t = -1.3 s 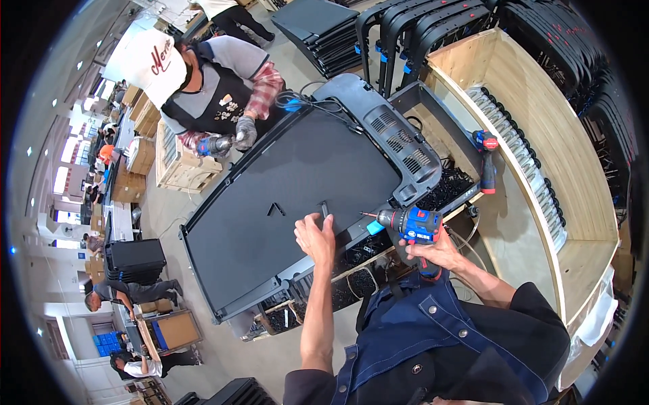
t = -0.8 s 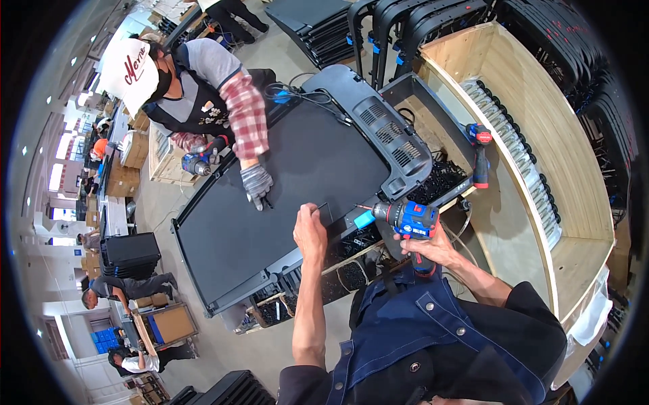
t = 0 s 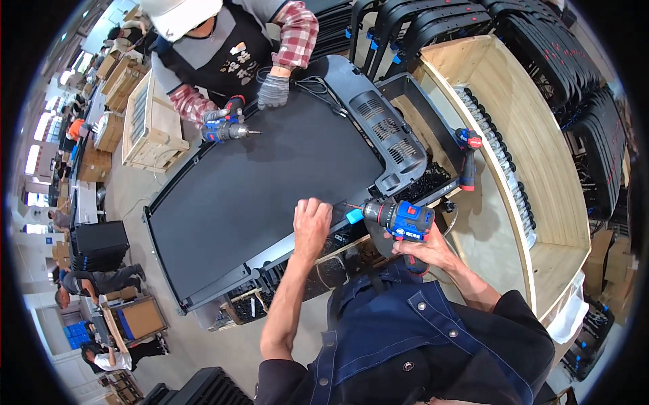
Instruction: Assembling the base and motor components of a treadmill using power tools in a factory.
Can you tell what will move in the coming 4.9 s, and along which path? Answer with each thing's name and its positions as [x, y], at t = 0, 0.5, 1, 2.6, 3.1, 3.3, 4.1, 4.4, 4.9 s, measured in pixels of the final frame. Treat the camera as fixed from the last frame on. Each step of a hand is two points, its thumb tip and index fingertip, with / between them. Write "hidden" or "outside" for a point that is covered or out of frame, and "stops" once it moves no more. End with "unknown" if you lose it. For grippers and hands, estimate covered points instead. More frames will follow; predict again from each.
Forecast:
blue and red cordless drill: [408, 221] [370, 201] [359, 200] [389, 262] [381, 257] [386, 251] [362, 206] [358, 210] [368, 234]
small black screw: hidden hidden hidden [328, 275] [337, 272] [340, 263] hidden hidden hidden
left hand: [329, 212]/[327, 210] [332, 207]/[328, 201] [334, 207]/[330, 202] [333, 273]/[332, 271] [327, 276]/[331, 269] [334, 264]/[337, 262] [349, 222]/[361, 222] [355, 227]/[368, 228] [297, 275]/[295, 271]
right hand: [397, 246]/[394, 226] [392, 218]/[392, 207] [383, 210]/[379, 199] [400, 277]/[395, 260] [387, 279]/[378, 261] [387, 279]/[375, 259] [383, 222]/[380, 207] [378, 215]/[371, 205] [385, 239]/[365, 223]

